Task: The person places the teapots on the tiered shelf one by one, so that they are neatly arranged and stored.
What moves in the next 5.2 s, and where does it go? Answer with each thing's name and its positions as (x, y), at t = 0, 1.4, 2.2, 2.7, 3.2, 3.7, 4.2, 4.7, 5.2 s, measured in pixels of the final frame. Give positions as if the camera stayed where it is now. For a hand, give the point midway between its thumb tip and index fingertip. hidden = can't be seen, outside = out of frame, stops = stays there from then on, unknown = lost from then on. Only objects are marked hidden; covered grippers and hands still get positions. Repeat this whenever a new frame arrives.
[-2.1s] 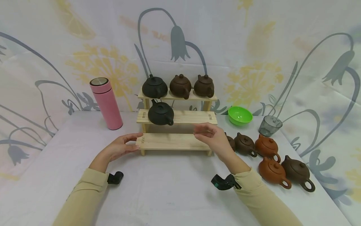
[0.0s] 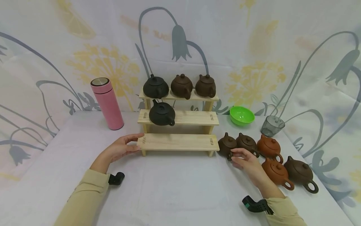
small brown teapot: (227, 145) (230, 139) (219, 123) (203, 118) (191, 115) stops
right hand: (232, 153) (234, 148) (224, 131) (209, 127) (196, 122) (195, 120) (214, 126) (230, 135) (243, 142)

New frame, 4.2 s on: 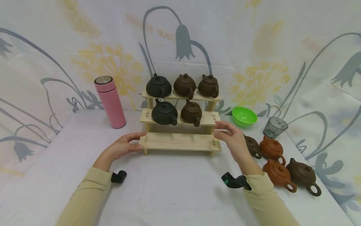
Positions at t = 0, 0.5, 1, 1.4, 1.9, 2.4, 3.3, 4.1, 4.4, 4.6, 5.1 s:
squat dark brown teapot: (250, 145) (250, 145) (250, 145) (250, 145) (247, 146) (247, 149) (243, 140) (221, 121) (216, 118) (213, 116) (212, 114)
right hand: (216, 127) (232, 136) (245, 142) (254, 146) (252, 152) (240, 154) (240, 147) (228, 132) (225, 128) (224, 125) (224, 122)

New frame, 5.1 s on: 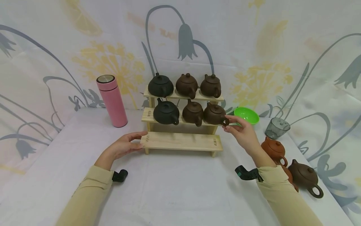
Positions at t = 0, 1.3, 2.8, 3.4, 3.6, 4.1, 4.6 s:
orange clay teapot: (287, 174) (287, 174) (278, 175) (270, 172) (257, 169) (230, 157) (205, 147)
right hand: (226, 122) (269, 154) (288, 185) (271, 180) (262, 178) (238, 170) (213, 160)

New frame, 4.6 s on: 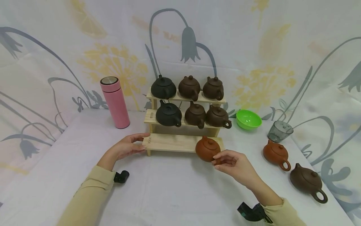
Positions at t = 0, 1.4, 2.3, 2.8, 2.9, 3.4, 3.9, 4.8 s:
orange clay teapot: (208, 149) (169, 138) stops
right hand: (215, 163) (174, 148) (174, 147) (199, 149) (205, 149) (232, 150) (261, 153) (284, 162)

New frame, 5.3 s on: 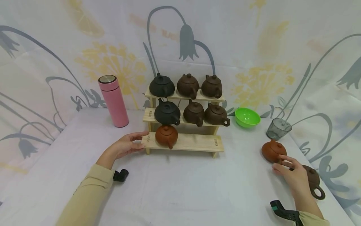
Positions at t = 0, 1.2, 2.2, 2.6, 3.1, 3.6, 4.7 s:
orange clay teapot: (274, 151) (254, 151) (210, 147) (197, 142) (190, 139) stops
right hand: (276, 159) (248, 161) (209, 166) (195, 160) (187, 157) (197, 157) (253, 159)

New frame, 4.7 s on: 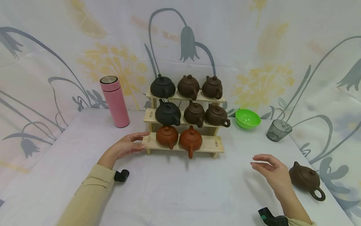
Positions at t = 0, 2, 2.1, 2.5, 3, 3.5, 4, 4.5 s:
large dark brown teapot: (305, 177) hidden (303, 178) (297, 176) (267, 164) (245, 152) (228, 146) hidden

